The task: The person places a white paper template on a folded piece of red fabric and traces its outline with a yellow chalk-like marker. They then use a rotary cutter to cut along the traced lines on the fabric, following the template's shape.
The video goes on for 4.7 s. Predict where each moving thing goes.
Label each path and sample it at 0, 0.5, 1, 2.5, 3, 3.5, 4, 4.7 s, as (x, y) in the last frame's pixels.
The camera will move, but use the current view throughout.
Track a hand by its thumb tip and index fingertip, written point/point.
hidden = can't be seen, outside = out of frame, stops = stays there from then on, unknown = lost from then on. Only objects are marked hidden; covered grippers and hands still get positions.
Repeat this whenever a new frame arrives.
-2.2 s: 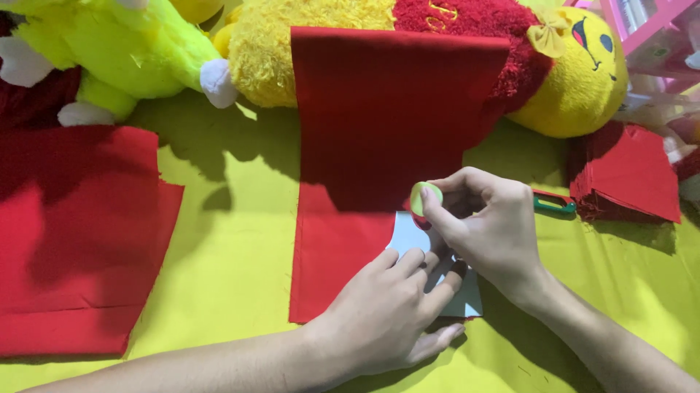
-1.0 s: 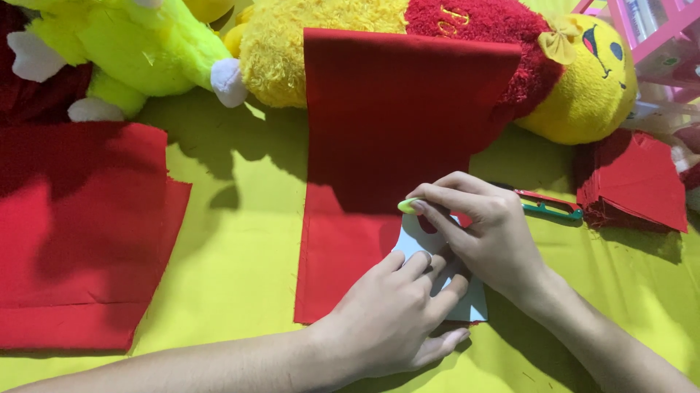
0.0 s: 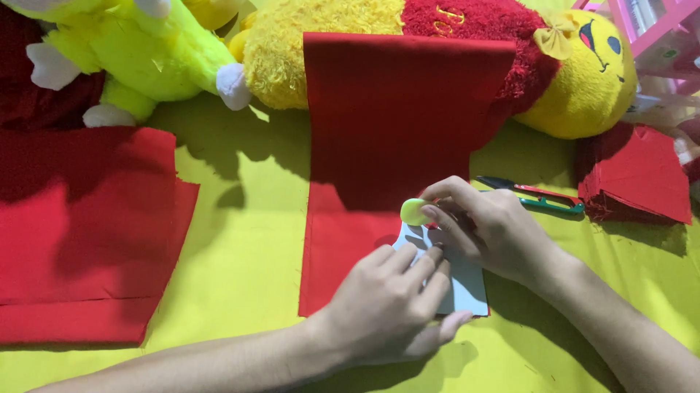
yellow tailor's chalk: (416, 212) (417, 207) (415, 202) (403, 213) (399, 221) (395, 231) (390, 241) (438, 219)
left hand: (470, 313)/(437, 271) (428, 310)/(414, 247) (449, 349)/(424, 263) (446, 352)/(428, 257) (448, 353)/(424, 266) (447, 347)/(416, 285) (445, 345)/(431, 264) (444, 341)/(432, 267)
right hand: (428, 214)/(427, 204) (429, 207)/(429, 199) (422, 203)/(425, 198) (419, 221)/(399, 213) (434, 232)/(399, 222) (409, 249)/(397, 236) (395, 241)/(392, 245) (451, 213)/(440, 209)

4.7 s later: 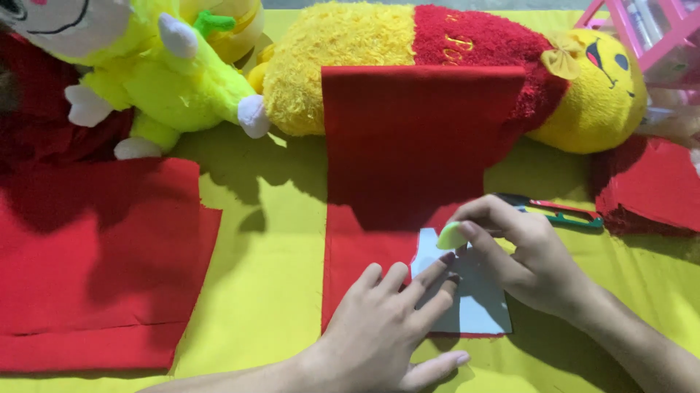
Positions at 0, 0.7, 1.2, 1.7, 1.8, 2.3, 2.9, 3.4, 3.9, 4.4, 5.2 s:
yellow tailor's chalk: (453, 235) (444, 233) (418, 264) hidden hidden hidden hidden hidden hidden hidden (484, 246)
left hand: (467, 359)/(449, 283) (418, 300)/(429, 238) (418, 303)/(418, 247) (417, 304)/(420, 246) (416, 305)/(418, 246) (408, 302)/(420, 251) (422, 250)/(415, 248) (426, 248)/(419, 243) (414, 256)/(415, 241) (423, 258)/(422, 238) (419, 254)/(422, 238)
right hand: (465, 229)/(455, 225) (453, 228)/(445, 223) (432, 271)/(417, 260) (431, 289)/(413, 271) (437, 279)/(414, 272) (431, 285)/(413, 280) (426, 287)/(411, 290) (428, 287)/(411, 293) (420, 309)/(409, 314) (428, 342)/(420, 349) (447, 295)/(458, 228)

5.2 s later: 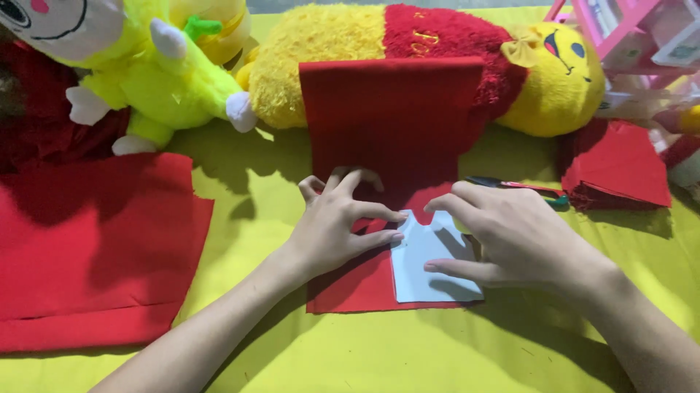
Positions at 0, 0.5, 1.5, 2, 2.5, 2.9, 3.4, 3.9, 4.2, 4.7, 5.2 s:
yellow tailor's chalk: (462, 226) (461, 205) (509, 232) (509, 232) (508, 231) (507, 230) (507, 229) (582, 185) (626, 160) stops
white paper template: (435, 259) (438, 257) (462, 179) (623, 117) (627, 161) (631, 163) (622, 164) stops
red and green thread snips: (518, 189) (518, 189) (518, 189) (518, 189) (518, 189) (518, 189) (518, 189) (518, 189) (518, 189) (518, 189) (479, 187)
long folded red fabric: (388, 178) (388, 178) (388, 178) (388, 178) (388, 178) (388, 178) (388, 178) (388, 178) (388, 178) (388, 178) (389, 196)
left hand: (401, 235)/(404, 221) (407, 248)/(402, 205) (439, 171)/(443, 161) (528, 190)/(530, 165) (600, 206)/(602, 162) (628, 182)/(609, 130) (555, 118)/(567, 132) (615, 163)/(615, 132) (629, 216)/(636, 165) (559, 146)/(562, 144) (418, 218)/(416, 178)
right hand: (427, 271)/(436, 210) (430, 257)/(445, 200) (500, 178)/(492, 203) (680, 114)/(693, 88) (676, 154)/(673, 147) (688, 147)/(695, 148) (516, 245)/(519, 233) (659, 161)/(656, 161) (628, 178)/(637, 172) (596, 179)/(612, 173) (498, 211)/(495, 183)

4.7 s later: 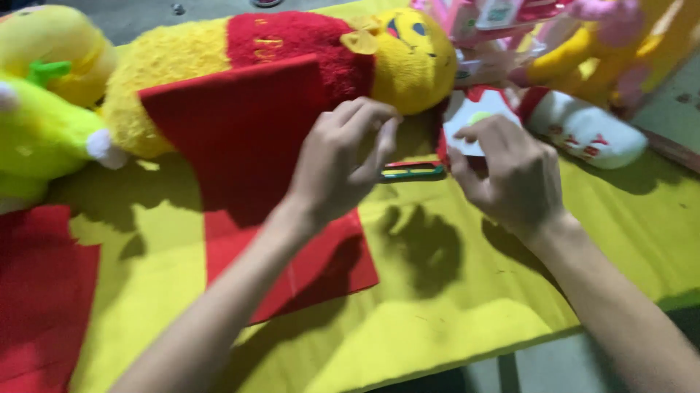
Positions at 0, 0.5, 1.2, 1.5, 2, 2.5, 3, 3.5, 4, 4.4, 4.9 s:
red and green thread snips: (407, 171) (338, 173) (310, 179) (315, 198) (332, 208) (314, 209) (318, 195) (316, 195) (312, 185) (280, 184) (352, 138)
long folded red fabric: (262, 180) (271, 201) (282, 196) (280, 185) (273, 180) (271, 182) (271, 189) (264, 197) (270, 194) (265, 186) (287, 186)
left hand: (394, 124)/(399, 121) (300, 216)/(295, 179) (227, 164)/(177, 146) (207, 146)/(183, 137) (215, 160)/(143, 117) (213, 154)/(151, 120) (212, 164)/(178, 162) (179, 159)/(167, 153) (233, 175)/(170, 129) (227, 173)/(169, 123) (180, 198)/(121, 125)
right hand: (448, 146)/(460, 138) (393, 192)/(383, 166) (355, 184)/(363, 164) (350, 203)/(361, 182) (360, 200)/(374, 185) (335, 205)/(342, 193) (327, 201)/(358, 181) (326, 199)/(351, 178) (338, 194)/(356, 179) (335, 189)/(367, 197) (385, 134)/(378, 146)

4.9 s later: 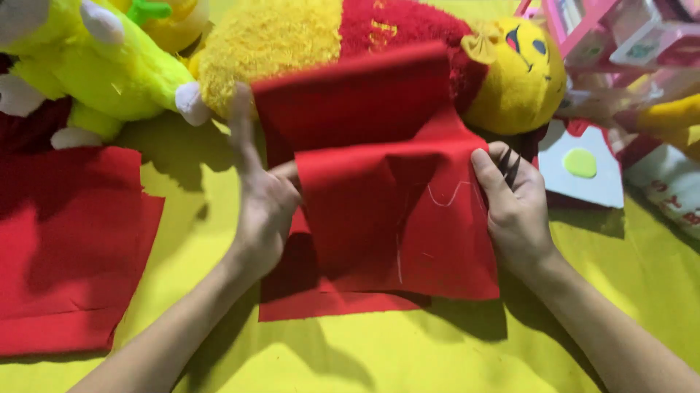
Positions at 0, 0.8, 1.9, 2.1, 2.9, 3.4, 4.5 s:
red and green thread snips: (507, 166) (457, 173) (452, 175) (434, 186) (424, 203) stops
long folded red fabric: (377, 188) (360, 189) (341, 208) stops
left hand: (292, 183)/(235, 91) (355, 196)/(322, 172) (347, 194)/(318, 130) (348, 195)/(318, 129) (347, 193)/(313, 135) stops
right hand: (482, 153)/(469, 164) (424, 164)/(428, 168) (425, 184)/(417, 156) (434, 191)/(414, 180) (425, 197)/(429, 231) (423, 199)/(432, 233) (424, 200)/(397, 202)

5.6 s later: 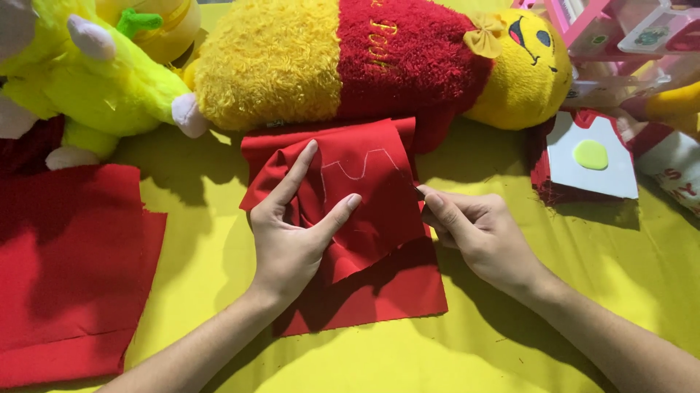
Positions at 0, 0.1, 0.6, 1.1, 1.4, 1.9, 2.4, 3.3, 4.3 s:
red and green thread snips: (429, 200) (429, 200) (429, 201) (455, 178) (473, 183) (460, 201) (470, 192) (471, 204) (462, 216)
long folded red fabric: (348, 215) (349, 216) (350, 216) (351, 214) (364, 219) (363, 232) (381, 243) (368, 232) (361, 234)
left hand: (354, 199)/(313, 142) (355, 197)/(313, 142) (357, 201)/(316, 143) (351, 198)/(313, 138) (369, 213)/(338, 135) (434, 186)/(456, 137) (416, 204)/(404, 177) (400, 218)/(415, 196) (397, 227)/(416, 204)
right hand: (432, 202)/(404, 194) (433, 201)/(405, 190) (431, 202)/(418, 226) (443, 190)/(426, 185) (441, 189)/(440, 193) (435, 211)/(428, 213) (450, 213)/(475, 226) (457, 217)/(439, 196) (454, 223)/(432, 212)

